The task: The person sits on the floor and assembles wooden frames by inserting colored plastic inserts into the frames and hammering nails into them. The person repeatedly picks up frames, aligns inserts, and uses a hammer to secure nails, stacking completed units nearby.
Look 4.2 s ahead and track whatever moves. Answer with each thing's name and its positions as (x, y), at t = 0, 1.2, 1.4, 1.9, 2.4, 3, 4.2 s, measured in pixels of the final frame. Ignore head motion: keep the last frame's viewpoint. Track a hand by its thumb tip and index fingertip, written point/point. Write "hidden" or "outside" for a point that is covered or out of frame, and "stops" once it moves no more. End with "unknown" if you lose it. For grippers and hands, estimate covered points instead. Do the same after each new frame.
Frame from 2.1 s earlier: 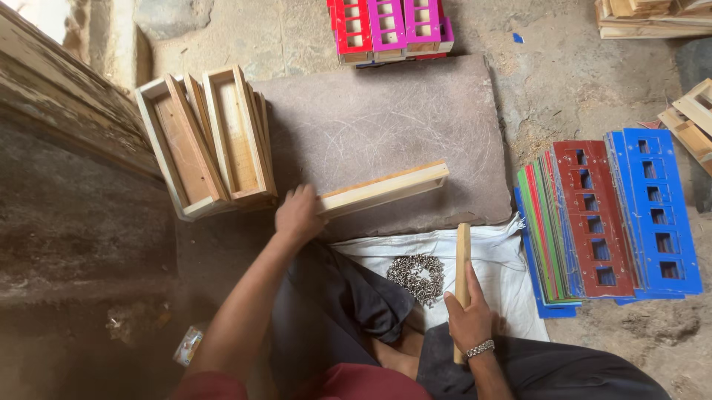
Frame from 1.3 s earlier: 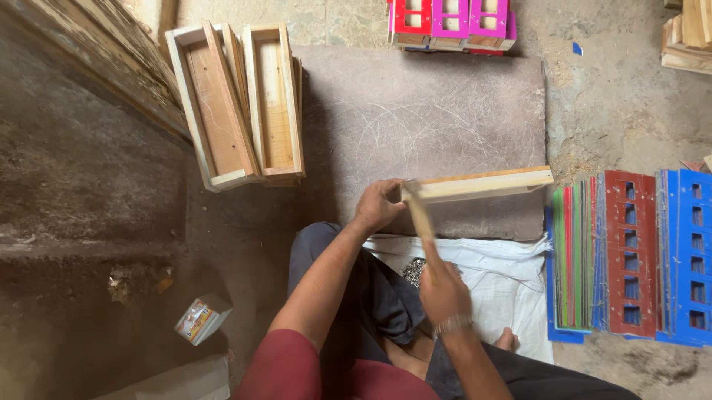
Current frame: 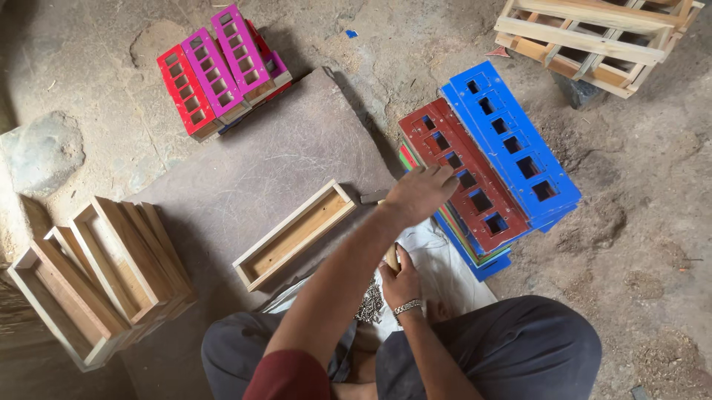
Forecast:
wooden-handled hammer: (390, 251) (415, 238) (415, 241) (416, 240) (402, 246) (405, 263) (405, 263)
red plastic insert with six square holes: (464, 176) (301, 234) (303, 234) (313, 231) (305, 239) (298, 234) (302, 226)
left hand: (442, 193)/(451, 182) (312, 248)/(311, 237) (305, 246)/(306, 239) (302, 224)/(305, 220) (270, 265)/(230, 262) (267, 273)/(240, 253) (263, 268)/(259, 261)
right hand: (382, 260)/(399, 241) (393, 271)/(407, 252) (393, 272)/(408, 253) (392, 272)/(411, 252) (360, 254)/(376, 218) (343, 248)/(351, 189) (354, 234)/(361, 175)

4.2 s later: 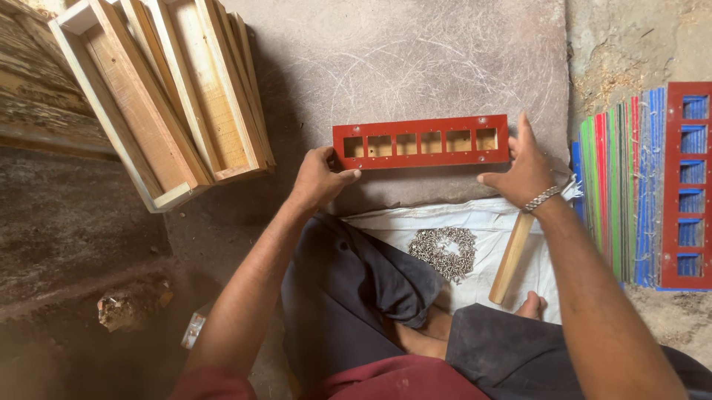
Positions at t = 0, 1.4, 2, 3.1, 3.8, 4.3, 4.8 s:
wooden-handled hammer: (518, 239) (530, 235) (528, 216) (536, 212) (520, 171) (519, 162) (515, 166)
left hand: (357, 174)/(348, 159) (448, 274)/(448, 269) (463, 139)/(465, 129) (482, 125)/(484, 123) (477, 124)/(471, 94) (478, 123)/(467, 96) (478, 124)/(466, 98)
right hand: (478, 181)/(529, 112) (504, 266)/(512, 247) (500, 251)/(508, 232) (520, 236)/(524, 215) (507, 219)/(534, 185) (504, 213)/(527, 178) (506, 216)/(527, 180)

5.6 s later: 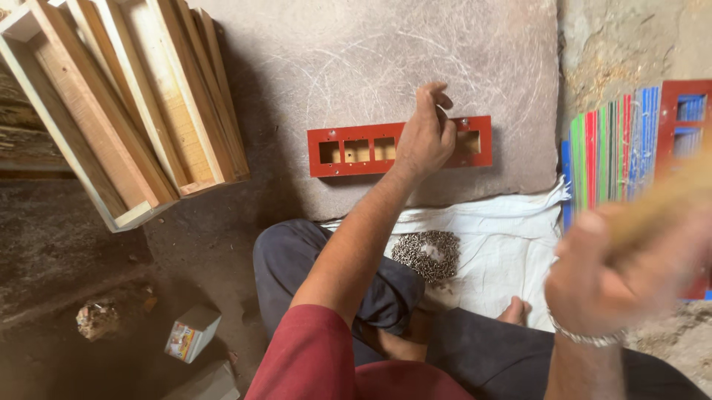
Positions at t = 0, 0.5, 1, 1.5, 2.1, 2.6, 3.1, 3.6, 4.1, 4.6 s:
wooden-handled hammer: (662, 200) (613, 120) (543, 184) (526, 238) (516, 234) (511, 220) (516, 231) (527, 237) (532, 245) (430, 208)
rectangular wooden frame: (392, 150) (392, 150) (392, 150) (413, 155) (421, 154) stops
red plastic insert with six square holes: (392, 147) (392, 147) (392, 147) (413, 151) (421, 150) stops
left hand: (444, 119)/(440, 85) (446, 119)/(441, 91) (446, 119)/(441, 91) (334, 189)/(337, 118) (378, 202)/(376, 139) (435, 271)/(434, 267) (419, 237)/(421, 232) (351, 134)/(354, 130) stops
right hand: (594, 218)/(657, 193) (540, 213)/(588, 194) (511, 244)/(557, 210) (507, 256)/(530, 227) (497, 253)/(516, 227) (495, 235)/(514, 213) (492, 252)/(503, 236) (517, 260)/(522, 235) (492, 285)/(539, 256) (420, 269)/(446, 228)

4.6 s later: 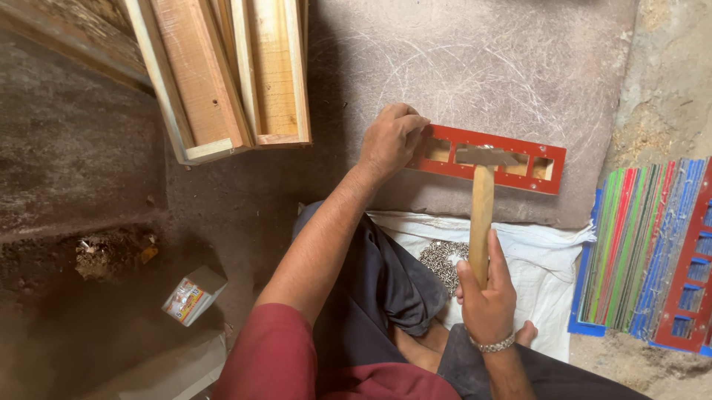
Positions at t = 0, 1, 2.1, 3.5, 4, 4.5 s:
wooden-handled hammer: (482, 211) (449, 169) (500, 185) (587, 273) (626, 281) (573, 235)
rectangular wooden frame: (481, 161) (481, 161) (481, 161) (472, 167) (480, 176) (474, 168)
left hand: (421, 126)/(426, 123) (419, 126)/(400, 76) (421, 132)/(418, 88) (477, 192)/(503, 149) (498, 198)/(501, 162) (494, 184)/(492, 165)
right hand: (461, 266)/(490, 234) (443, 223)/(462, 187) (469, 248)/(510, 218) (556, 294)/(592, 273) (575, 306)/(641, 301) (540, 281)/(577, 258)

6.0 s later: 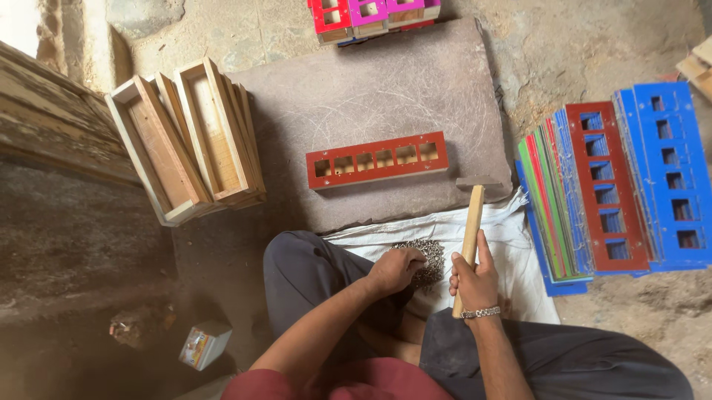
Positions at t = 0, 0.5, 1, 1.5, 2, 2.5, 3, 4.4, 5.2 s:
wooden-handled hammer: (471, 236) (473, 228) (474, 220) (474, 199) (449, 173) (450, 160) (518, 120) (486, 178) (473, 234)
left hand: (422, 263)/(423, 262) (413, 180)/(416, 182) (421, 136)/(420, 135) (422, 138)/(424, 133) (419, 138)/(411, 114) (419, 138)/(403, 110) (410, 140)/(399, 108) (406, 138)/(400, 116) (421, 274)/(420, 270)
right hand: (452, 256)/(479, 232) (455, 250)/(481, 226) (457, 244)/(480, 225) (454, 239)/(482, 211) (443, 212)/(459, 183) (444, 201)/(459, 170) (493, 189)/(504, 172) (465, 225)/(491, 198) (457, 253)/(468, 230)

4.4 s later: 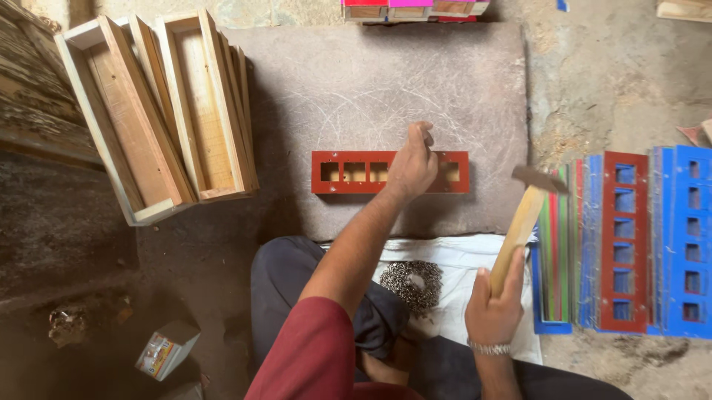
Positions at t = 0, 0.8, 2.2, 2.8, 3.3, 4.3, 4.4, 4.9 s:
wooden-handled hammer: (520, 228) (482, 272) (490, 257) (387, 204) (361, 181) (366, 171) stops
left hand: (428, 150)/(427, 124) (414, 297)/(413, 291) (338, 145)/(338, 141) (338, 147)/(340, 144) (334, 147)/(311, 118) stops
right hand: (484, 272)/(522, 253) (462, 291)/(477, 265) (460, 286)/(500, 262) (384, 254)/(401, 217) (365, 224)/(369, 185) (372, 222)/(378, 182) stops

